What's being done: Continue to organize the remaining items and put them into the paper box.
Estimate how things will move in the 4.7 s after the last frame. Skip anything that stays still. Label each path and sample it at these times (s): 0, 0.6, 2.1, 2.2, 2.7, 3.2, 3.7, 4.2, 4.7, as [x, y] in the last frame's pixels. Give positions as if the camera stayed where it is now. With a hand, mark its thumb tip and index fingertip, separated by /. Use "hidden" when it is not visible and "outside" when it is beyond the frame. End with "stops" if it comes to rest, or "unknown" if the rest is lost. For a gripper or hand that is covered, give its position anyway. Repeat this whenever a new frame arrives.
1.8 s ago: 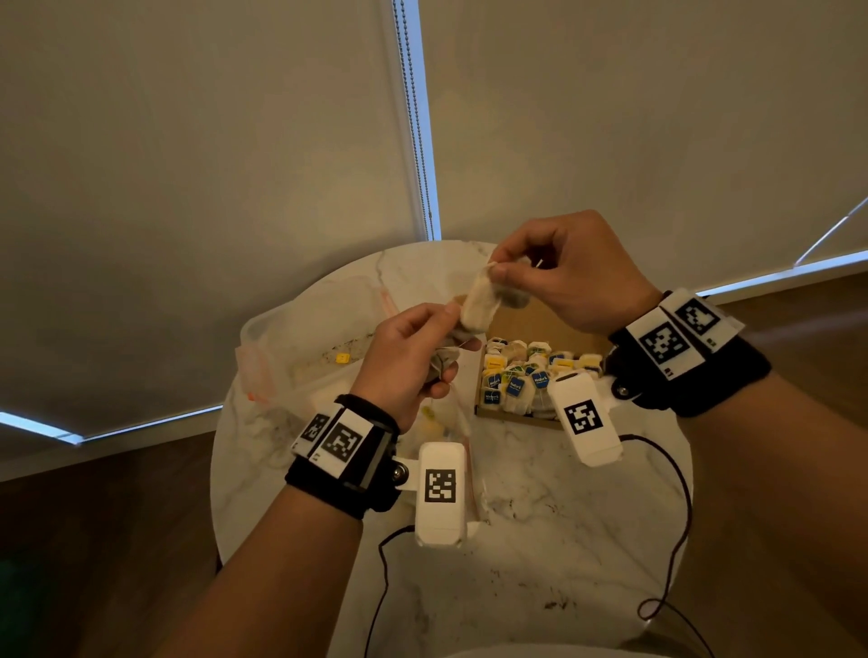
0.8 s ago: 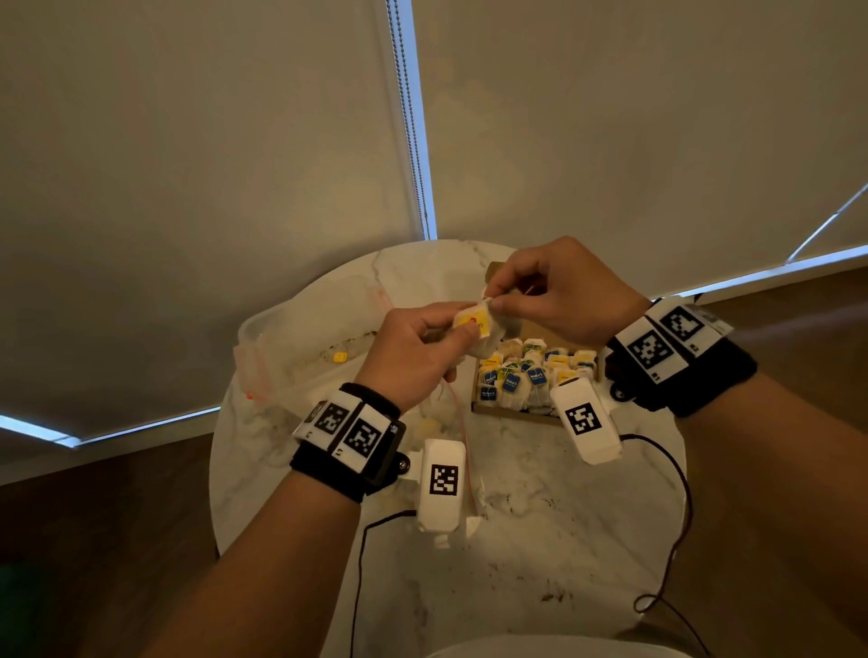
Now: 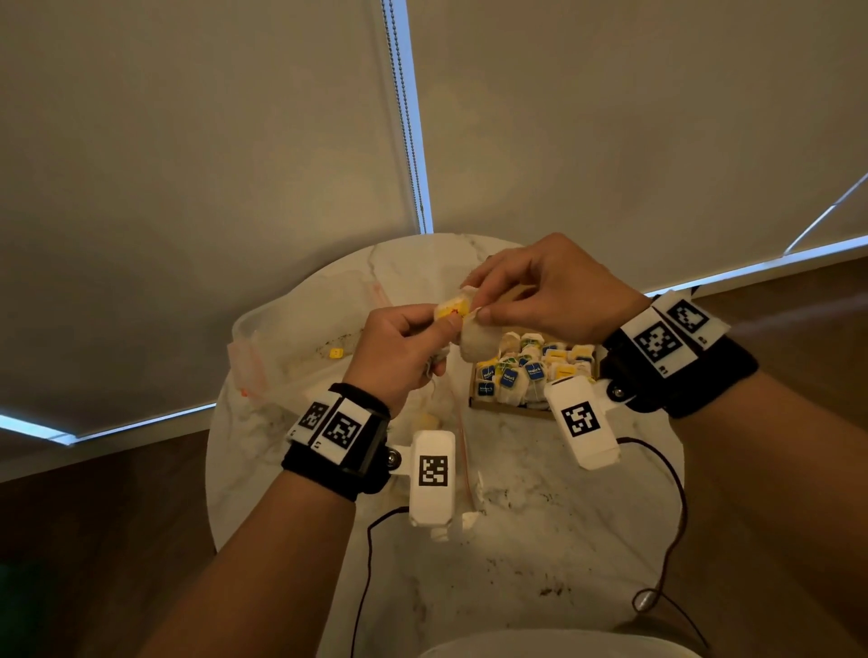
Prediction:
tea bag with yellow tag: [476, 334] [554, 338] hidden hidden [549, 356] [502, 329] [476, 329] [544, 352] hidden
left hand: [454, 317]/[465, 321] [447, 304]/[459, 301] [399, 308]/[413, 314] [394, 313]/[408, 318] [394, 322]/[405, 326] [453, 346]/[448, 346] [465, 333]/[463, 333] [464, 325]/[468, 330] [420, 297]/[454, 315]
right hand: [480, 315]/[474, 306] [550, 319]/[546, 317] [526, 339]/[503, 349] [539, 327]/[514, 334] [551, 343]/[519, 312] [504, 335]/[500, 293] [476, 332]/[467, 315] [547, 337]/[548, 340] [491, 324]/[495, 321]

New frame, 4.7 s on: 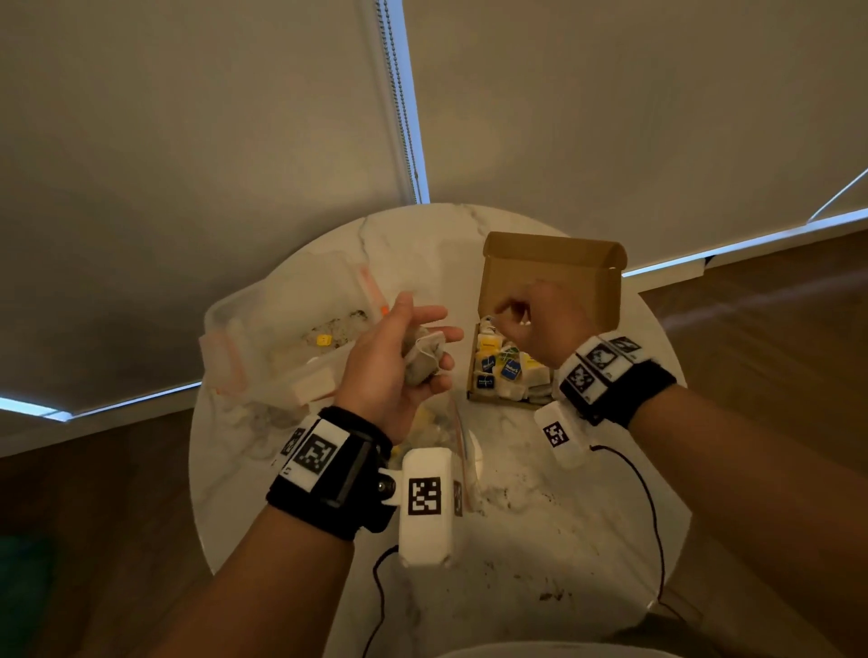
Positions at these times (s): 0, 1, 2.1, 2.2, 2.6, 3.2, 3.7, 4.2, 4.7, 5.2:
tea bag with yellow tag: [423, 360] [464, 346] [457, 341] [458, 339] [453, 332] [449, 323] [474, 355] [469, 375] [467, 367] [493, 361]
crumpled tea bag: hidden [411, 374] [387, 313] [387, 316] [390, 297] [390, 287] [418, 313] [417, 327] [416, 339] [414, 351]
left hand: [406, 295]/[447, 314] [412, 359]/[433, 350] [436, 338]/[431, 316] [427, 337]/[428, 327] [424, 323]/[432, 328] [423, 318]/[431, 323] [448, 346]/[457, 352] [451, 358]/[460, 366] [447, 351]/[458, 359] [417, 343]/[428, 338]
right hand: [491, 316]/[495, 312] [487, 352]/[493, 331] [442, 373]/[444, 353] [443, 374]/[445, 355] [456, 414]/[446, 410] [475, 415]/[466, 408] [470, 349]/[466, 344] [481, 310]/[475, 309] [483, 354]/[474, 340] [502, 348]/[502, 348]

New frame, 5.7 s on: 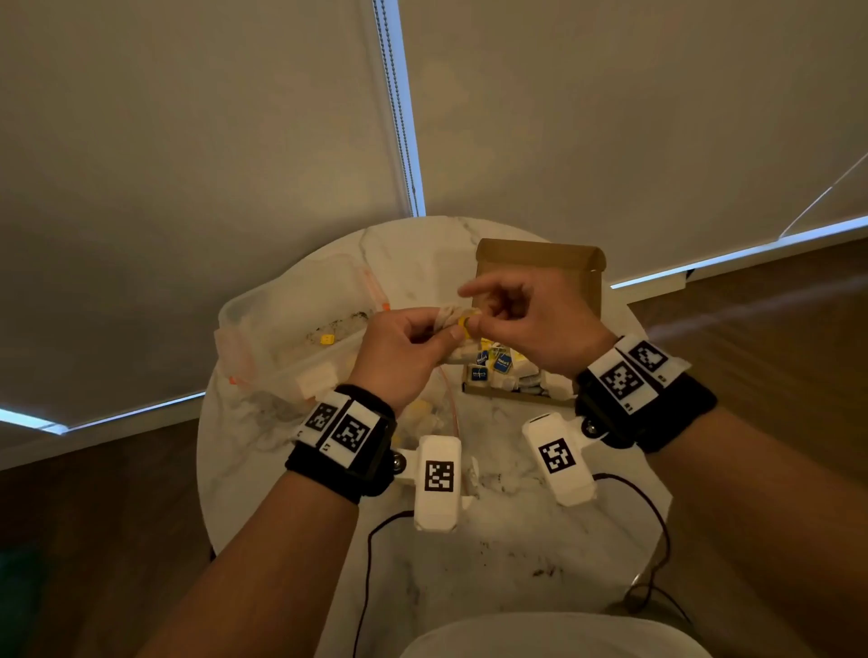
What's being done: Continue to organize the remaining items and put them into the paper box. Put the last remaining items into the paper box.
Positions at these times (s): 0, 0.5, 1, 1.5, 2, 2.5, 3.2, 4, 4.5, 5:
tea bag with yellow tag: [462, 334] [518, 327] [502, 356] stops
clear zip bag: [423, 415] [423, 415] [423, 415] [391, 442] [398, 432] [406, 446] [411, 441] [371, 397] [361, 385] [359, 391]
left hand: [463, 328]/[476, 319] [432, 334]/[442, 327] [377, 366]/[388, 360] [360, 505]/[332, 477] [331, 456]/[330, 465] [349, 416]/[351, 420] [350, 420]/[357, 419] [443, 452]/[442, 429] [417, 439]/[418, 432] [417, 436]/[411, 432]
right hand: [470, 320]/[463, 295] [526, 315]/[530, 315] [505, 349]/[503, 349] [454, 446]/[458, 446] [479, 427]/[480, 433] [454, 426]/[461, 434] [480, 443]/[485, 450] [451, 400]/[436, 410] [442, 456]/[415, 428] [459, 433]/[456, 419]

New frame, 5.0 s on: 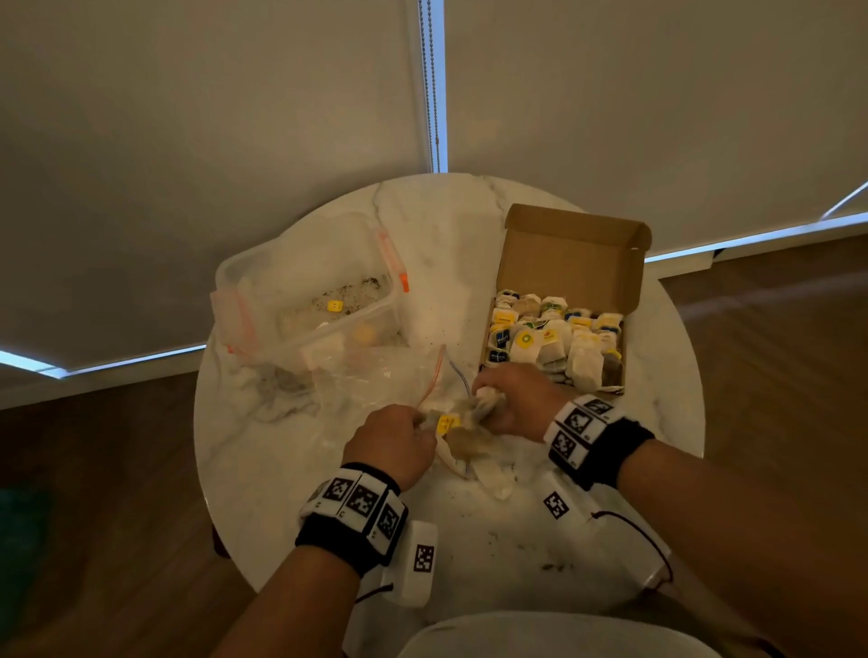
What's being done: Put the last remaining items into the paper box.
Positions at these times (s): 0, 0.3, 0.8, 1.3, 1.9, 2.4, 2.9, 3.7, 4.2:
clear zip bag: [380, 391] [395, 407] [359, 476] stops
bunch of tea bags: [477, 411] [521, 368] [545, 328] [528, 322] [499, 355] [471, 365] [473, 361] [462, 375] [468, 367]
tea bag with green-yellow tag: hidden hidden hidden hidden hidden hidden hidden [480, 314] [502, 284]
left hand: [431, 424]/[424, 417] [445, 435]/[439, 419] [541, 428]/[519, 359] [485, 390]/[489, 409] [440, 338]/[512, 358] [447, 319]/[502, 328] [469, 322]/[502, 325] [448, 330]/[490, 341] [482, 357]/[483, 331]
right hand: [477, 422]/[474, 405] [507, 390]/[505, 365] [511, 364]/[509, 331] [489, 360]/[487, 323] [469, 380]/[465, 341] [456, 388]/[452, 337] [480, 381]/[474, 307] [505, 295]/[502, 302] [528, 271]/[521, 273]

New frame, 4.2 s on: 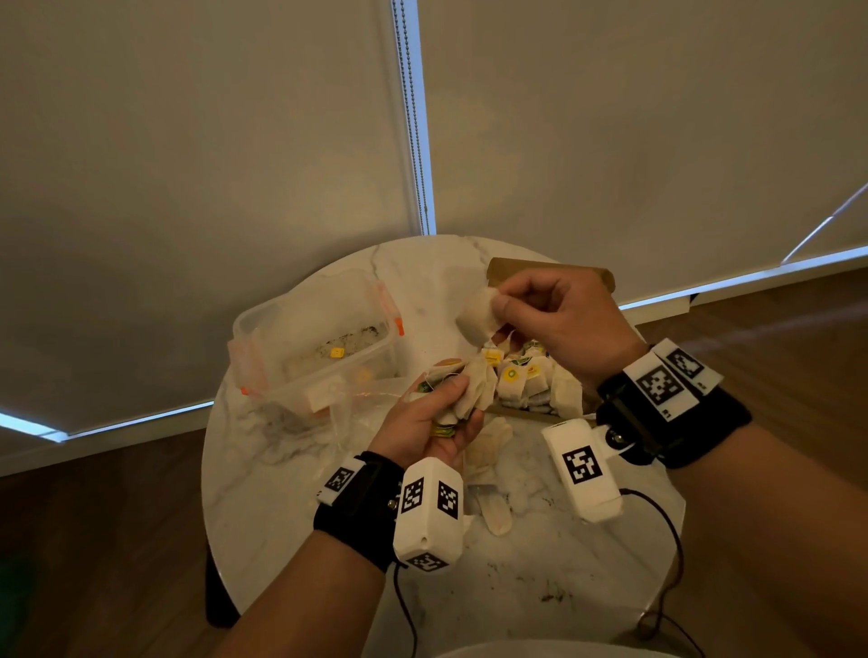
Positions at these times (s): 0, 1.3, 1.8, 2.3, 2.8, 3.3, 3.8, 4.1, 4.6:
bunch of tea bags: [456, 391] [431, 394] [446, 398] [447, 411] [413, 379] [414, 388] [405, 402] [392, 394] [426, 381]
tea bag with green-yellow tag: [477, 315] [450, 367] [484, 321] [479, 285] [491, 304] [499, 271] [527, 265] [540, 267] [564, 304]
left hand: [466, 379]/[469, 361] [445, 359]/[462, 367] [456, 388]/[458, 377] [475, 414]/[465, 387] [414, 367]/[433, 359] [416, 366]/[424, 376] [422, 378]/[421, 386] [425, 390]/[428, 383] [459, 385]/[457, 386]
right hand: [497, 304]/[492, 306] [464, 371]/[455, 369] [507, 306]/[503, 300] [502, 272]/[498, 263] [513, 293]/[510, 285] [520, 254]/[517, 246] [542, 242]/[540, 241] [551, 254]/[541, 236] [568, 275]/[545, 282]

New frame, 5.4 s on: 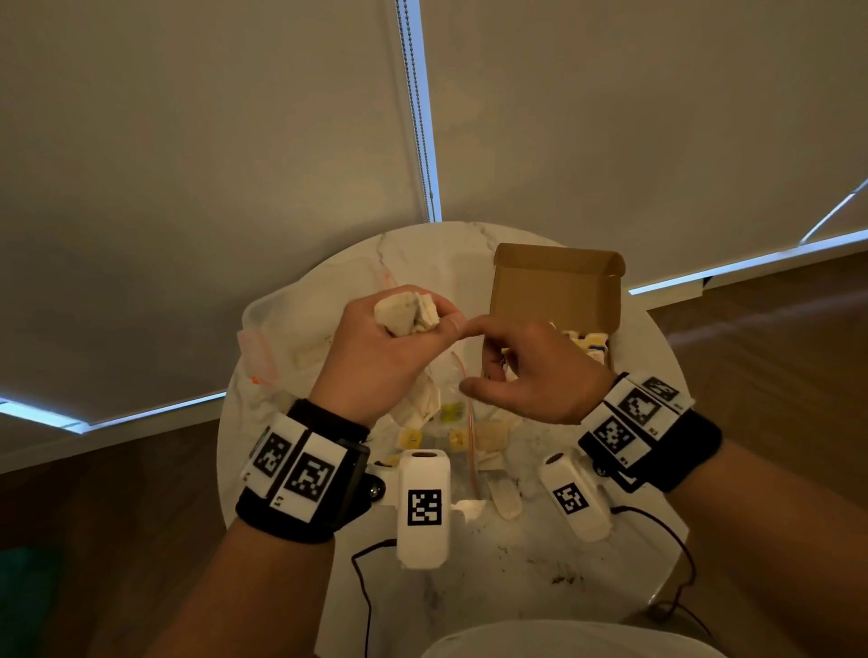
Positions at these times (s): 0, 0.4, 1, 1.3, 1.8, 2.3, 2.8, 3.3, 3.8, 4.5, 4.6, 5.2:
bunch of tea bags: [406, 316] [382, 337] [412, 347] [424, 345] [391, 333] [379, 330] [405, 316] [407, 308] [389, 300] [391, 282] [391, 279] [390, 270]
tea bag with green-yellow tag: hidden hidden [491, 345] [484, 342] [517, 331] [496, 321] [463, 325] [464, 323] [447, 321] [451, 289] [452, 290] [457, 283]
left hand: [455, 320]/[456, 323] [423, 336]/[424, 339] [460, 343]/[461, 340] [469, 349]/[464, 333] [427, 334]/[413, 326] [421, 325]/[427, 320] [446, 307]/[441, 304] [456, 303]/[451, 295] [435, 294]/[429, 322] [430, 266]/[417, 299] [430, 267]/[418, 297] [433, 258]/[436, 276]
right hand: [459, 378]/[448, 338] [500, 344]/[466, 347] [502, 354]/[458, 311] [493, 348]/[462, 307] [508, 315]/[500, 296] [501, 305]/[500, 294] [475, 303]/[475, 291] [461, 297]/[455, 288] [451, 296]/[452, 279] [462, 350]/[458, 352] [461, 350]/[455, 356] [470, 385]/[466, 378]

